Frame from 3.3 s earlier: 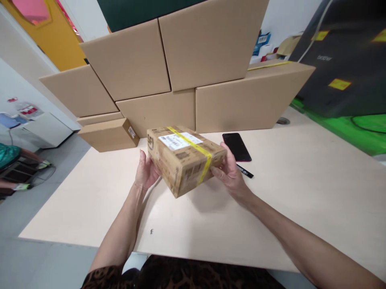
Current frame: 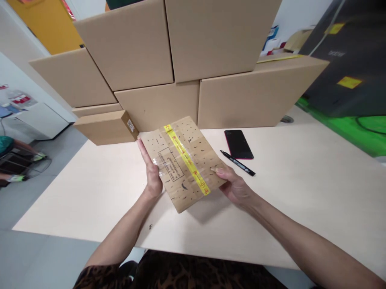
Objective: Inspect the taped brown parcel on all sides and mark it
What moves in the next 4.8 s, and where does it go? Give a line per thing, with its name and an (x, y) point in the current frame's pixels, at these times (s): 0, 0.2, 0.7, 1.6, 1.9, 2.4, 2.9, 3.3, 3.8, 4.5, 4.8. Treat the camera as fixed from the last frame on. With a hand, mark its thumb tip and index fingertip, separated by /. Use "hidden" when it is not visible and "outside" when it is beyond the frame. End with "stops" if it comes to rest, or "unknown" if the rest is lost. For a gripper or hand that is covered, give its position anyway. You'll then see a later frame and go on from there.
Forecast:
brown parcel with yellow tape: (183, 163) (190, 155) (189, 154) (189, 160) (186, 155) (187, 164) (186, 167) (193, 168) (209, 160) (204, 162) (200, 162)
left hand: (151, 163)/(139, 135) (187, 201)/(162, 154) (191, 184)/(186, 149) (189, 186)/(173, 160) (217, 203)/(223, 184) (207, 196)/(200, 154) (193, 182)/(189, 151) (160, 150)/(166, 139) (174, 170)/(171, 138) (173, 160)/(175, 141) (172, 163)/(167, 137)
right hand: (211, 170)/(202, 157) (217, 164)/(211, 157) (214, 170)/(210, 146) (206, 189)/(223, 152) (206, 191)/(228, 154) (204, 191)/(215, 166) (207, 194)/(194, 190) (211, 192)/(211, 176) (245, 149)/(233, 138) (230, 156)/(227, 137) (217, 167)/(223, 135)

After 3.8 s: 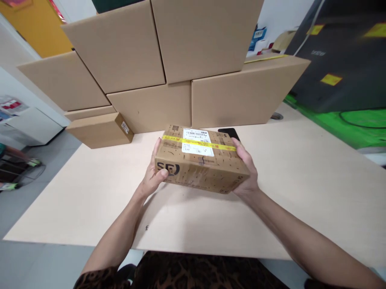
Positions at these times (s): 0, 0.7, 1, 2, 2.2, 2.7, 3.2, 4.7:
brown parcel with yellow tape: (202, 159) (197, 161) (194, 161) (194, 160) (199, 161) (199, 166) (193, 164) (181, 153)
left hand: (168, 170)/(165, 139) (166, 160)/(169, 142) (165, 163)/(161, 138) (171, 165)/(159, 139) (172, 168)/(158, 138) (169, 175)/(154, 135) (158, 162)/(159, 150) (145, 144)/(157, 144)
right hand: (236, 146)/(225, 136) (221, 154)/(219, 135) (210, 165)/(216, 134) (208, 162)/(222, 132) (218, 151)/(217, 138) (220, 160)/(223, 129) (210, 181)/(223, 135) (218, 156)/(212, 137)

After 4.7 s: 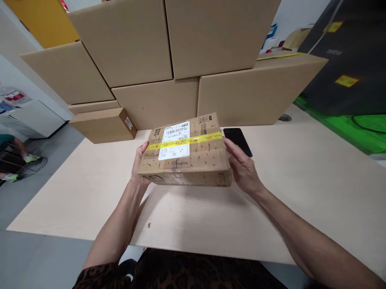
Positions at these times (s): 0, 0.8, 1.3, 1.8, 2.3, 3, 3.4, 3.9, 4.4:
brown parcel with yellow tape: (186, 151) (194, 173) (203, 158) (196, 152) (191, 146) (200, 145) (192, 150) (182, 146) (177, 143)
left hand: (149, 141)/(161, 141) (157, 145)/(171, 150) (160, 162)/(168, 139) (151, 142)/(168, 134) (162, 147)/(166, 139) (171, 160)/(169, 136) (165, 151)/(163, 137) (157, 150)/(155, 139) (176, 173)/(146, 136)
right hand: (224, 156)/(218, 136) (213, 185)/(234, 145) (221, 159)/(214, 145) (219, 158)/(214, 143) (232, 149)/(213, 138) (236, 139)/(218, 135) (220, 155)/(211, 142) (224, 153)/(215, 140) (225, 149)/(220, 140)

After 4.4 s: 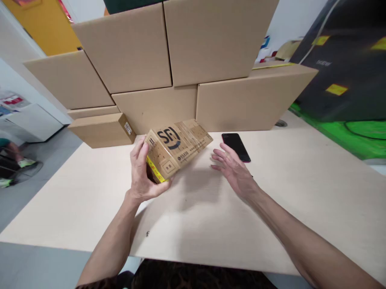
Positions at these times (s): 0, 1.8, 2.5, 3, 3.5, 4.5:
brown parcel with yellow tape: (176, 149) (203, 166) (185, 171) (194, 163) (199, 159) (192, 147)
left hand: (175, 178)/(146, 142) (186, 187)/(158, 143) (187, 184)/(190, 160) (172, 183)/(151, 136) (176, 182)/(161, 140) (191, 181)/(157, 144)
right hand: (224, 155)/(219, 145) (220, 159)/(217, 159) (205, 200)/(225, 165) (213, 191)/(238, 141) (220, 183)/(234, 134) (210, 174)/(218, 140)

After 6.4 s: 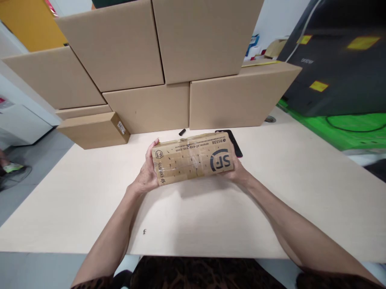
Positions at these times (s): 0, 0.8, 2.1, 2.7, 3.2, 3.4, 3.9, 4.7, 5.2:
brown parcel with yellow tape: (194, 158) (193, 151) (179, 145) (183, 146) stops
black marker pen: hidden hidden (230, 140) (277, 135) (260, 133) (257, 120) (256, 138) (225, 181) (225, 181)
smartphone with red edge: (235, 143) (235, 143) (235, 143) (235, 143) (235, 143) (235, 143) (235, 143) (235, 143) (225, 140)
right hand: (210, 174)/(214, 134) (209, 162)/(217, 133) (229, 149)/(224, 140) (268, 126)/(265, 127) (227, 128)/(230, 129) (215, 119)/(224, 129) (229, 136)/(232, 144) (225, 153)/(226, 144) (217, 146)/(229, 137)

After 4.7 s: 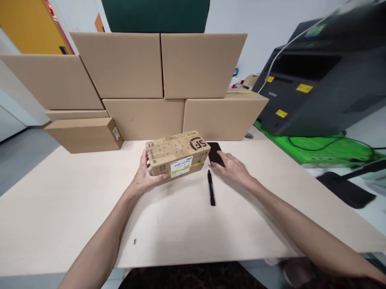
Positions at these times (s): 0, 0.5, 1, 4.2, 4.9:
smartphone with red edge: (215, 153) (214, 151) (224, 143) (220, 153) (219, 154)
right hand: (213, 163)/(215, 155) (206, 157)/(217, 149) (224, 143)/(226, 141) (214, 161)/(229, 154) (216, 155)/(220, 153)

